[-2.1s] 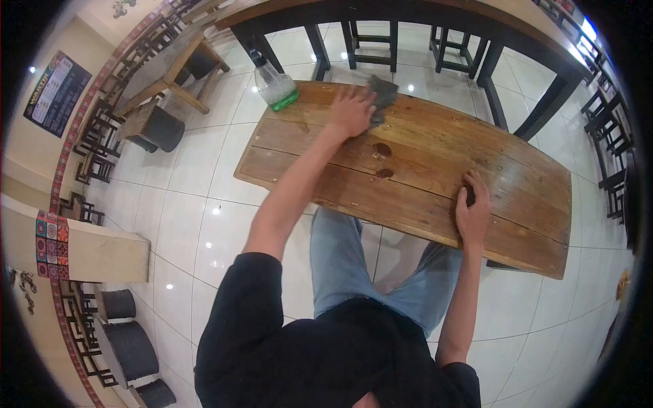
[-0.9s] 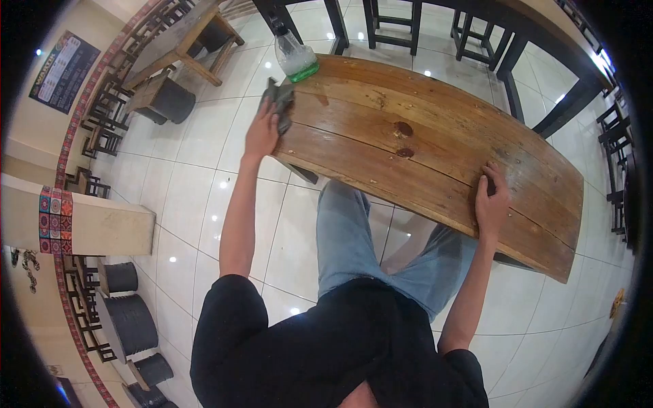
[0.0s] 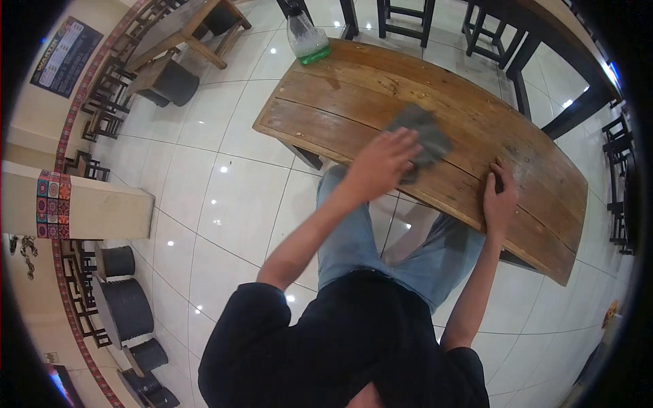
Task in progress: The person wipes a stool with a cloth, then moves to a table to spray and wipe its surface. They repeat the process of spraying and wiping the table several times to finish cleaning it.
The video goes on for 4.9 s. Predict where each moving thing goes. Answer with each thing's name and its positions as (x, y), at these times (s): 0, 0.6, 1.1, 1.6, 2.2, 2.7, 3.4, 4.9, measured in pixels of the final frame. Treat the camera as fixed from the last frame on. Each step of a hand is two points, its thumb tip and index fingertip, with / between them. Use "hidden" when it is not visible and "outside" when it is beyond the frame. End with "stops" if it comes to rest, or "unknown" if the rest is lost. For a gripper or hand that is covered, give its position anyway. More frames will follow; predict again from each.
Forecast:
gray cleaning cloth: (417, 141) (284, 106) (461, 177) (457, 179) (546, 242) (537, 156) (570, 182) (480, 174)
left hand: (408, 166)/(419, 147) (291, 117)/(284, 108) (465, 205)/(471, 184) (412, 152)/(412, 126) (410, 151)/(410, 125) (413, 149)/(409, 125) (409, 147)/(409, 127) (452, 170)/(452, 139)
right hand: (494, 174)/(494, 165) (492, 173)/(495, 164) (498, 173)/(499, 164) (457, 168)/(474, 151) (545, 225)/(558, 215) (518, 135)/(523, 122) (569, 160)/(577, 157) (515, 187)/(528, 176)

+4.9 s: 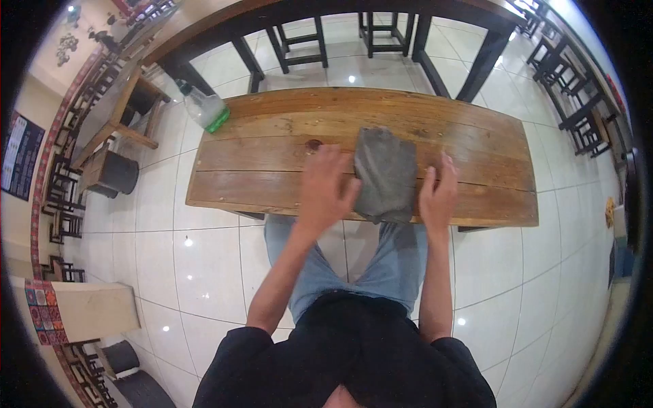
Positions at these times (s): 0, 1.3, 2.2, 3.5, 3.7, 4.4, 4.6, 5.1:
gray cleaning cloth: (385, 173) (257, 105) (220, 172) (315, 141) (276, 116) (267, 117) (355, 118) (478, 171)
clear spray bottle with green liquid: (205, 108) (205, 108) (205, 108) (204, 107) (187, 139) (220, 198) (250, 213) (281, 245)
left hand: (356, 182)/(345, 154) (259, 97)/(251, 90) (231, 181)/(221, 169) (199, 87)/(184, 86) (179, 120)/(169, 115) (221, 165)/(213, 157) (259, 184)/(247, 177) (288, 225)/(272, 207)
right hand: (429, 168)/(440, 151) (437, 169)/(446, 158) (425, 172)/(434, 160) (300, 139)/(316, 113) (256, 118)/(265, 96) (256, 117)/(252, 108) (350, 113)/(346, 102) (477, 157)/(482, 145)

